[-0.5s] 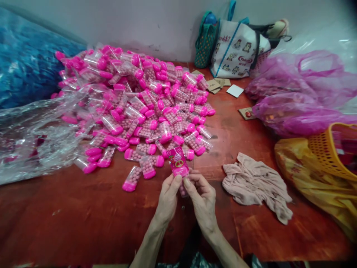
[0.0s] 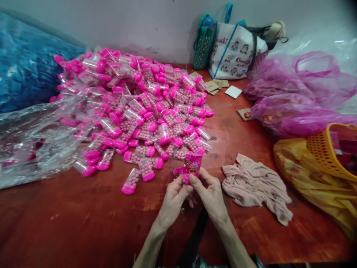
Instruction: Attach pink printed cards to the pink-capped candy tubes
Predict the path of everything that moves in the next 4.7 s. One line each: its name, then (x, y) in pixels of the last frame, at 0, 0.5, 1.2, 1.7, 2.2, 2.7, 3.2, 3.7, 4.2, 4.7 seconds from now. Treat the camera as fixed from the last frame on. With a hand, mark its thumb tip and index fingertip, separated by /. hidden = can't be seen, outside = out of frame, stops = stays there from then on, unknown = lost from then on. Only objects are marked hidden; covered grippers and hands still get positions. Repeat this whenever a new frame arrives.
pink-capped candy tube: (188, 189) (189, 186) (193, 187) (187, 187) (181, 184) (185, 180) (172, 183) hidden hidden hidden
pink printed card: (192, 165) (198, 162) (203, 169) (191, 170) (177, 168) (181, 174) (170, 178) hidden hidden hidden
left hand: (193, 186)/(195, 184) (193, 184)/(194, 182) (197, 186)/(198, 186) (185, 178)/(190, 172) (179, 171)/(184, 175) (187, 178)/(190, 177) (170, 181)/(162, 166) unknown
right hand: (191, 177)/(189, 176) (190, 177)/(188, 177) (191, 175)/(193, 183) (186, 179)/(183, 181) (181, 197)/(182, 177) (186, 189)/(190, 188) (188, 188)/(187, 185) (227, 188)/(229, 182) (218, 179)/(220, 175) (201, 185)/(209, 175)

